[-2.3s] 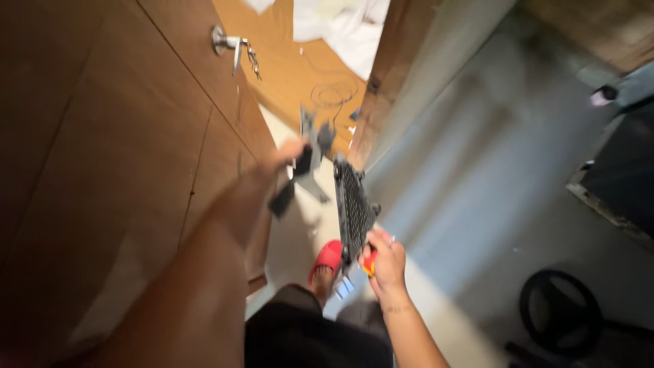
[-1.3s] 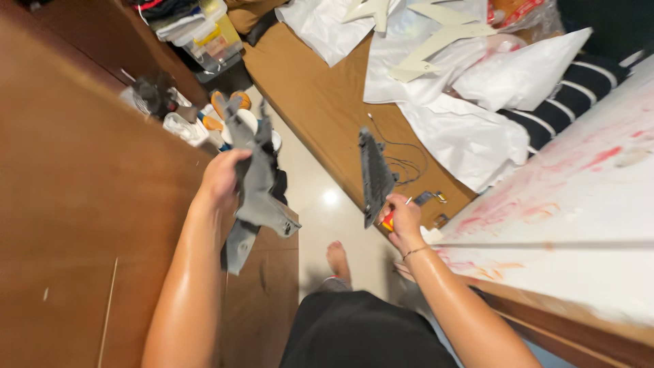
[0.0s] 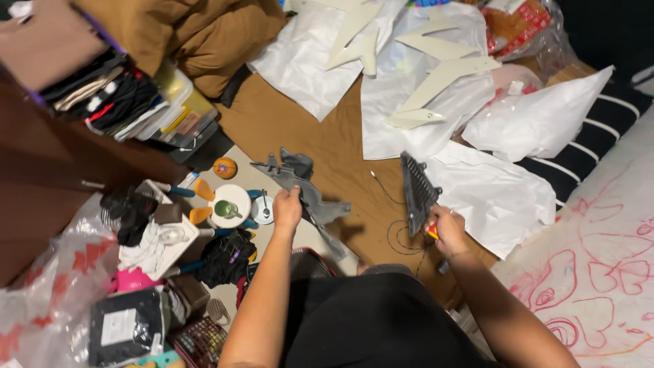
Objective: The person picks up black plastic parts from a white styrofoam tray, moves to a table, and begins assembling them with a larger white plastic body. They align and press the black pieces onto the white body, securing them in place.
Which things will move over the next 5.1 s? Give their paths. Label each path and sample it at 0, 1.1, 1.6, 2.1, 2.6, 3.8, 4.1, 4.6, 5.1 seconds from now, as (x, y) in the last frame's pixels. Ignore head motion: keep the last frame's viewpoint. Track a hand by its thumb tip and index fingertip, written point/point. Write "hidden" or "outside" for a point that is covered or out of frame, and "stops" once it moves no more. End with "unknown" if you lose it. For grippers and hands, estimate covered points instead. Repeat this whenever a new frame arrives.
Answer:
smooth black angular plastic trim: (317, 210) (381, 169) (420, 183) (447, 187) (442, 191) (437, 175) stops
dark gray forked plastic bracket: (289, 172) (389, 130) (427, 151) (465, 152) (466, 161) hidden hidden hidden hidden
black ribbed triangular panel: (418, 192) (432, 184) (471, 205) (482, 203) (470, 198) hidden hidden hidden hidden
stubby red and yellow screwdriver: (433, 231) (424, 222) (455, 235) (460, 236) hidden hidden hidden hidden hidden
white foam wrapping sheet: (307, 66) (307, 66) (307, 66) (307, 66) (307, 66) (307, 66) (314, 69) (308, 71) (315, 79)
left hand: (297, 188)/(293, 202) (384, 145)/(382, 147) (429, 162)/(425, 164) (465, 165)/(459, 164) (461, 176)/(458, 169) (312, 111)/(301, 107) (309, 94)/(307, 96) (310, 103)/(308, 103) (332, 133)/(328, 128)
right hand: (434, 207)/(432, 211) (429, 199)/(426, 201) (459, 216)/(459, 216) (469, 214)/(468, 215) (468, 212)/(467, 214) (360, 115)/(368, 105) (353, 73)/(355, 49) (347, 66)/(341, 43) (340, 62)/(332, 37)

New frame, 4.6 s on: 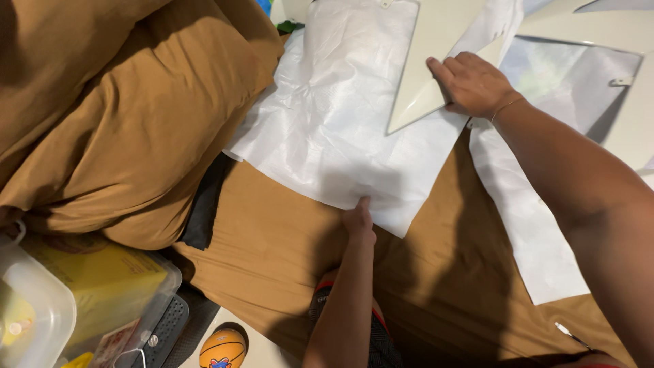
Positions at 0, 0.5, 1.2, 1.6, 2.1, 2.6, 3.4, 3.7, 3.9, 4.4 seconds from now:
large white plastic fairing: (445, 46) (529, 56) outside outside outside outside outside outside outside (560, 216)
white foam wrapping sheet: (342, 128) (373, 149) (462, 281) hidden hidden hidden hidden hidden hidden hidden
left hand: (367, 195)/(357, 190) (424, 242)/(407, 230) outside (517, 342)/(504, 298) outside outside outside/(628, 219) outside/(501, 146) outside/(527, 131) (491, 177)/(484, 164)
right hand: (449, 107)/(430, 60) (509, 117)/(511, 46) outside outside outside unknown

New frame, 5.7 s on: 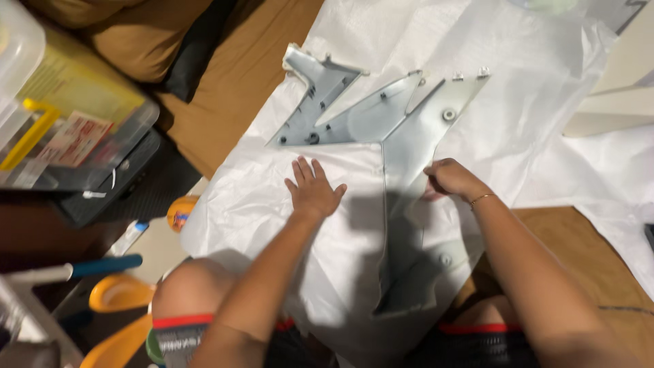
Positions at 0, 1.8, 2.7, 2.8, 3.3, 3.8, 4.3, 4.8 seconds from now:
large white plastic fairing: (399, 148) (396, 135) (398, 125) (397, 124) (395, 136) stops
white foam wrapping sheet: (342, 184) (350, 131) stops
left hand: (342, 187)/(311, 160) (341, 155)/(311, 135) (377, 184)/(365, 174) (368, 188)/(365, 182) (365, 198)/(362, 191) (303, 197)/(299, 168) (266, 221)/(267, 212) (350, 174)/(344, 161)
right hand: (427, 167)/(430, 179) (440, 6)/outside (420, 189)/(433, 160) (421, 186)/(435, 157) (426, 191)/(444, 160) (428, 192)/(449, 162) (415, 198)/(420, 161) (410, 198)/(418, 176)

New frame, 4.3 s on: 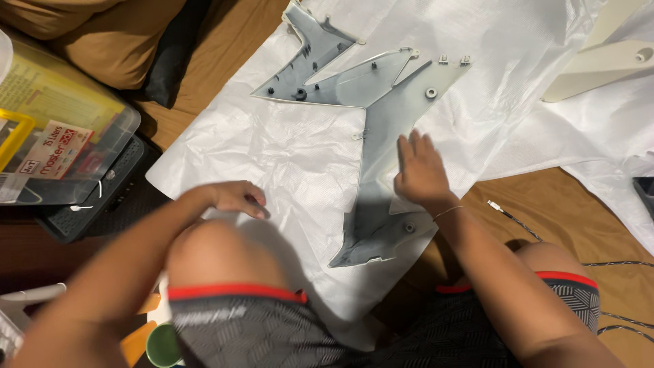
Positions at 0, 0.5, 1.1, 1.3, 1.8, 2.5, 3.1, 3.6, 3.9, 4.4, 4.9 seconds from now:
smooth black angular plastic trim: (646, 192) (646, 192) (646, 192) (646, 192) (646, 192) outside (620, 177) (618, 184) (583, 160) (406, 132) (263, 115)
left hand: (261, 214)/(261, 207) (339, 155)/(332, 145) (486, 202)/(487, 184) (508, 221)/(508, 207) (528, 229)/(519, 213) (514, 228)/(505, 211) (449, 202)/(443, 190) (449, 203)/(445, 190) (449, 189)/(447, 173) (378, 126)/(385, 111) (232, 106)/(237, 96)
right hand: (407, 175)/(408, 138) (402, 176)/(407, 154) (550, 190)/(571, 169) outside outside outside outside (644, 223)/(647, 225) (626, 208)/(628, 207) (442, 163)/(443, 159) (324, 125)/(333, 116)

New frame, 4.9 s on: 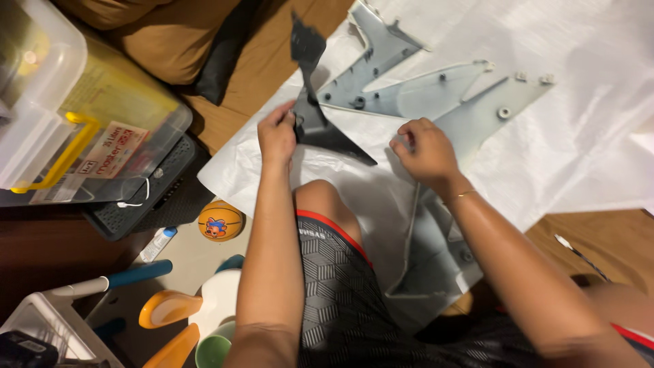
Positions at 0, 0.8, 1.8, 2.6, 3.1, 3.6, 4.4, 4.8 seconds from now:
smooth black angular plastic trim: (315, 121) (310, 116) (334, 94) (339, 92) (335, 91) (334, 89) (335, 89) (323, 87)
large white plastic fairing: (460, 128) (449, 128) (437, 128) stops
left hand: (292, 114)/(297, 103) (293, 111)/(297, 100) (314, 84)/(318, 79) (302, 94)/(311, 93) (304, 95)/(312, 94) (308, 94)/(314, 94) (314, 95)/(315, 91) (305, 91)/(307, 88)
right hand: (393, 144)/(402, 134) (394, 120)/(391, 117) (347, 110)/(347, 106) (355, 103)/(358, 100) (352, 102)/(354, 101) (352, 100)/(354, 98) (353, 100)/(355, 99) (340, 93)/(340, 91)

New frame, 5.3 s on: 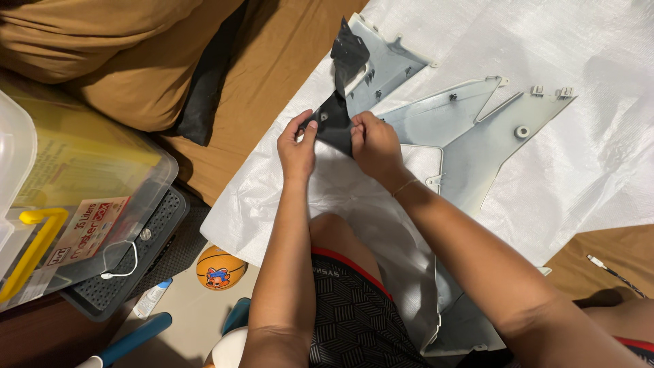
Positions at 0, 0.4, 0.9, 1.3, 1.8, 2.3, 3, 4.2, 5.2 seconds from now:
left hand: (314, 122)/(311, 112) (316, 126)/(312, 113) (318, 125)/(316, 115) (318, 124)/(316, 114) (320, 126)/(318, 114) (323, 123)/(319, 113) (316, 121)/(315, 115) (302, 127)/(308, 121) (298, 130)/(309, 120)
right hand: (353, 127)/(354, 123) (355, 128)/(355, 125) (358, 132)/(358, 129) (364, 131)/(360, 127) (363, 132)/(360, 129) (368, 125)/(365, 123) (367, 123)/(366, 119) (369, 127)/(367, 123) (361, 128)/(361, 121)

